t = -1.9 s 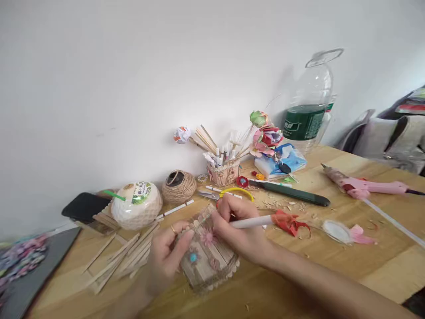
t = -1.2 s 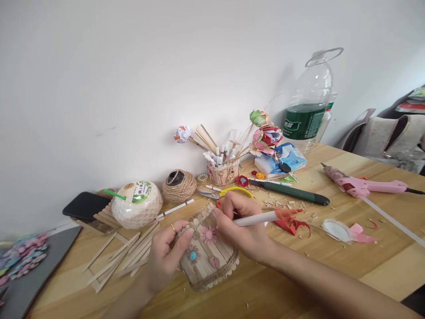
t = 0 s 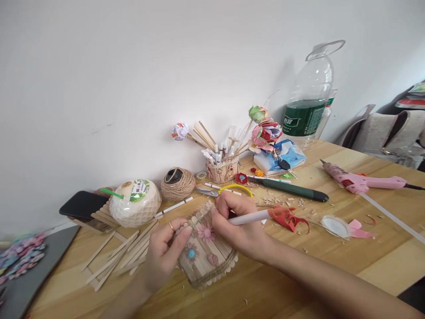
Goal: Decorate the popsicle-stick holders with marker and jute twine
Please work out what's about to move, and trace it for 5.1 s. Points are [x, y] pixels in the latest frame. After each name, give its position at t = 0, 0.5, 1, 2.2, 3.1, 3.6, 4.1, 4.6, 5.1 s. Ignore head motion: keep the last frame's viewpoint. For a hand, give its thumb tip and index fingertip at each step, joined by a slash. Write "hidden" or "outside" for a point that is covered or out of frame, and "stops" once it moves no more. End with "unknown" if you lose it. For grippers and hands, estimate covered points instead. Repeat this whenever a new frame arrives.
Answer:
white marker with pink tip and orange end: [253, 217] [252, 216] [254, 215] [259, 230] [253, 232] [253, 233] [256, 237] [251, 238] [253, 238]
right hand: [213, 213]/[233, 223] [214, 212]/[232, 222] [215, 210]/[232, 220] [206, 218]/[230, 233] [204, 220]/[226, 234] [205, 219]/[227, 234] [204, 221]/[228, 238] stops

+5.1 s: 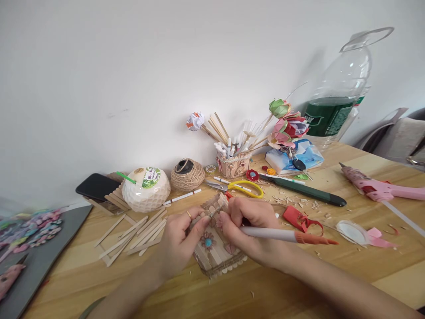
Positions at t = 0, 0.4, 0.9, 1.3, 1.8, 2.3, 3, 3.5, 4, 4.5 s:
popsicle-stick holder with flower decorations: [218, 238] [217, 236] [217, 235] [217, 235] [217, 235] [217, 235] [218, 235] [214, 227] [210, 220] [204, 218]
white marker with pink tip and orange end: [276, 234] [276, 214] [275, 218] [274, 217] [277, 217] [276, 214] [278, 202] [248, 188] [234, 193] [229, 194]
left hand: [208, 217]/[209, 229] [204, 215]/[204, 229] [204, 215]/[204, 226] [204, 214]/[204, 228] [203, 215]/[206, 226] [203, 216]/[205, 227] [204, 214]/[202, 228] [202, 205]/[201, 216] [193, 208]/[196, 219] [183, 199]/[193, 186]
right hand: [221, 215]/[247, 233] [227, 202]/[250, 220] [228, 207]/[253, 224] [226, 207]/[251, 224] [227, 208]/[250, 225] [229, 204]/[250, 220] [232, 192]/[251, 209] [228, 176]/[222, 179] [218, 186]/[208, 189] [218, 198]/[209, 190]

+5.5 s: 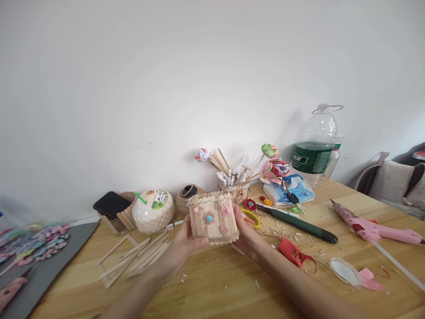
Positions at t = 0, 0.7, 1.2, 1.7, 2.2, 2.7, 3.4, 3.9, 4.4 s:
popsicle-stick holder with flower decorations: [213, 218] [203, 216] [200, 214] [201, 215] [201, 216] [202, 219] [206, 226] stops
white marker with pink tip and orange end: hidden [240, 212] [233, 216] [233, 217] [231, 218] [229, 222] [251, 208] [287, 256] [291, 266]
small white marker cap: [271, 248] [271, 248] [271, 248] [271, 248] [271, 248] [271, 248] [271, 248] [269, 253] [268, 261]
left hand: [208, 238]/[202, 209] [197, 232]/[197, 213] [195, 230]/[193, 207] [197, 231]/[193, 207] [201, 236]/[200, 216] [203, 239]/[202, 219] [209, 249]/[207, 229] [200, 248]/[205, 222] [177, 225]/[182, 217]
right hand: [233, 204]/[217, 201] [226, 210]/[226, 202] [216, 223]/[220, 201] [215, 225]/[220, 202] [214, 226]/[220, 204] [212, 233]/[217, 204] [242, 205]/[232, 202] [276, 257]/[266, 251] [270, 262]/[262, 252]

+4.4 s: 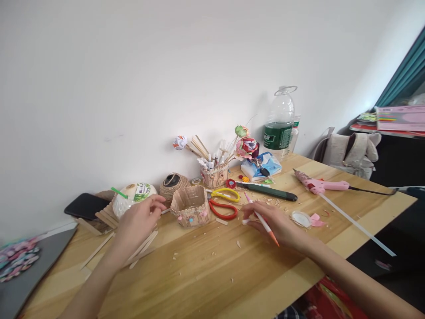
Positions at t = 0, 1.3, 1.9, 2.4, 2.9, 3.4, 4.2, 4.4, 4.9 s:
popsicle-stick holder with flower decorations: [191, 206] [191, 206] [191, 206] [191, 206] [191, 206] [191, 206] [191, 206] [192, 207] [191, 218]
white marker with pink tip and orange end: [263, 222] [289, 272] [275, 282] [255, 286] [252, 281] [248, 275] [230, 245] [236, 241] [238, 215]
small white marker cap: [246, 222] [223, 259] [224, 253] hidden hidden hidden hidden hidden hidden
left hand: [163, 210]/[168, 202] [228, 248]/[222, 251] [225, 245]/[219, 248] [244, 296]/[241, 279] unknown
right hand: [248, 223]/[242, 217] [258, 255]/[244, 250] [254, 266]/[262, 284] [242, 262]/[251, 288] unknown

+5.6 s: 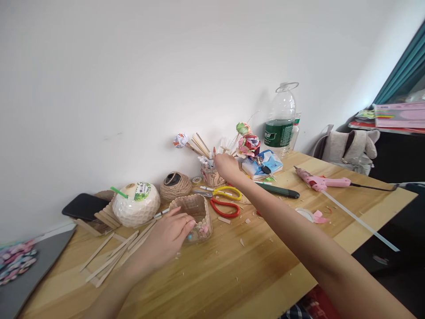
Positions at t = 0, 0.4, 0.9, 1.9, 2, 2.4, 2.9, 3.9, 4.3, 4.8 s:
popsicle-stick holder with flower decorations: [193, 218] [193, 218] [193, 218] [193, 218] [193, 218] [193, 218] [188, 222] [181, 223] [177, 224] [177, 224]
white marker with pink tip and orange end: [215, 159] [219, 165] [217, 185] [217, 173] [219, 169] [214, 153] [214, 163] hidden hidden hidden
white marker with green tip: hidden hidden hidden [211, 189] [211, 189] [211, 189] [211, 189] [213, 192] [213, 187] [237, 220]
left hand: [194, 220]/[194, 236] [194, 219]/[192, 238] [194, 219]/[191, 239] [194, 219]/[191, 237] [194, 219]/[191, 237] [195, 219]/[192, 236] [192, 228]/[189, 243] [187, 227]/[179, 247] [190, 212]/[197, 216] [212, 238]/[216, 237]
right hand: [212, 164]/[216, 159] [220, 166]/[222, 160] [223, 184]/[224, 180] [220, 172]/[222, 175] [221, 166]/[221, 169] [214, 154]/[213, 151] [215, 164]/[215, 161] [209, 189]/[210, 185] [214, 184]/[216, 184] [216, 216]/[220, 234]

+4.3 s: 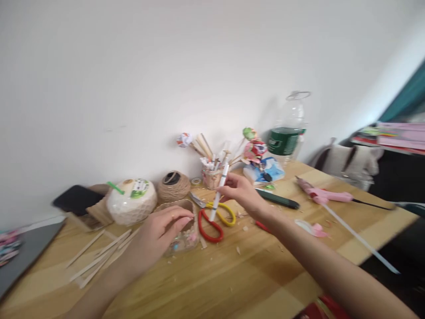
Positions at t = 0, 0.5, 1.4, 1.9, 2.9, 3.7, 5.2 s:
popsicle-stick holder with flower decorations: [177, 226] [177, 226] [177, 226] [182, 227] [203, 253] [206, 254] [205, 256]
white marker with green tip: [220, 191] [247, 231] [301, 241] [287, 236] [231, 196] [241, 205] [239, 204]
left hand: [193, 215]/[199, 219] [215, 246]/[218, 244] [162, 261]/[167, 256] [174, 235]/[180, 226] [197, 219]/[206, 214] [197, 224]/[207, 213] [195, 225]/[204, 215]
right hand: [220, 188]/[222, 187] [223, 223]/[225, 243] [267, 220]/[277, 243] [253, 232]/[247, 233] [206, 199]/[214, 209] [208, 208]/[220, 219] [206, 209]/[218, 218]

